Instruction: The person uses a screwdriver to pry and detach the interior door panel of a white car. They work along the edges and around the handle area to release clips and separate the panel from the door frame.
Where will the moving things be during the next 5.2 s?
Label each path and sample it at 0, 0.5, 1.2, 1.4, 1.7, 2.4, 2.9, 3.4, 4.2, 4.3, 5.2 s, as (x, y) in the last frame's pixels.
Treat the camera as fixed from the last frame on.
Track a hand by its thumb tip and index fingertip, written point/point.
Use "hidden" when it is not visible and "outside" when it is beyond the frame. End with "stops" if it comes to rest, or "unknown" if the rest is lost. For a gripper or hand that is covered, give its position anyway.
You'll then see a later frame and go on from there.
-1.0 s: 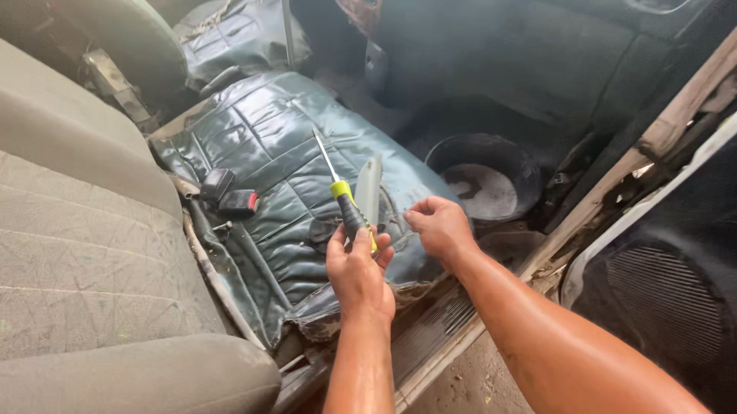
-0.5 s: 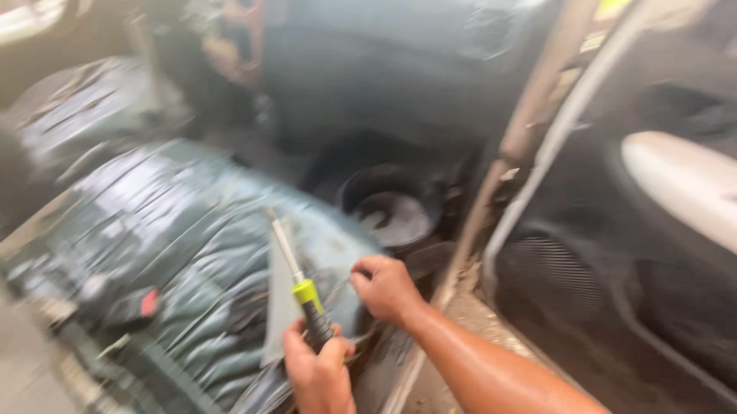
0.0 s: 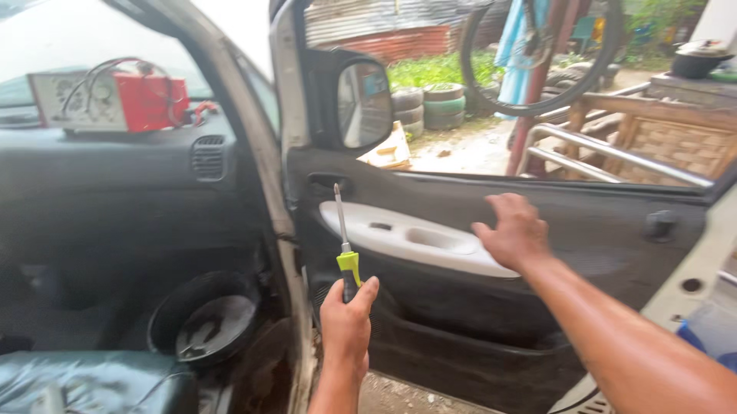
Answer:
green and black screwdriver: (348, 261) (451, 216) (382, 199) (363, 206) (294, 223) (211, 269) (171, 289) (247, 253) (257, 246) (271, 238) (290, 226)
car door with black interior panel: (478, 253) (493, 253) (463, 246) (463, 246) (434, 234) (255, 212) (255, 212) (350, 209) (366, 214) (366, 213) (388, 223)
left hand: (371, 283)/(368, 294) (463, 236)/(446, 246) (382, 221)/(377, 215) (360, 224)/(354, 221) (300, 239)/(293, 235) (217, 284)/(206, 281) (181, 308)/(167, 301) (249, 273)/(240, 265) (260, 261)/(253, 254) (271, 254)/(263, 247) (291, 242)/(285, 241)
right hand: (475, 228)/(489, 201) (553, 265)/(570, 219) (375, 208)/(369, 214) (362, 214)/(366, 215) (383, 200)/(406, 168) (267, 245)/(279, 211) (234, 267)/(244, 234) (339, 167)/(365, 154) (339, 182)/(360, 156) (337, 191)/(356, 151) (343, 195)/(356, 157)

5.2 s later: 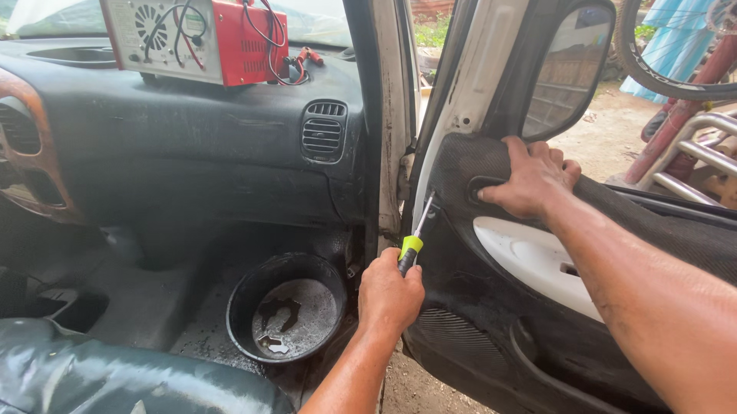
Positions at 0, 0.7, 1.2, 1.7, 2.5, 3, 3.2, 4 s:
green and black screwdriver: (412, 244) (416, 241) (422, 235) (427, 232) (432, 238) (417, 244) (420, 250) (429, 248)
car door with black interior panel: (582, 270) (596, 283) stops
left hand: (415, 270)/(400, 262) (407, 246)/(422, 254) (438, 258)/(413, 246) (454, 265)/(424, 244) (446, 273)/(426, 257) (425, 254)/(415, 268) (408, 251)/(422, 263) (450, 282)/(416, 265)
right hand: (483, 201)/(506, 145) (452, 208)/(481, 158) (422, 216)/(411, 235) (432, 226)/(419, 236) (425, 234)/(417, 240) (417, 230)/(406, 230) (415, 225)/(404, 230) (433, 229)/(418, 233)

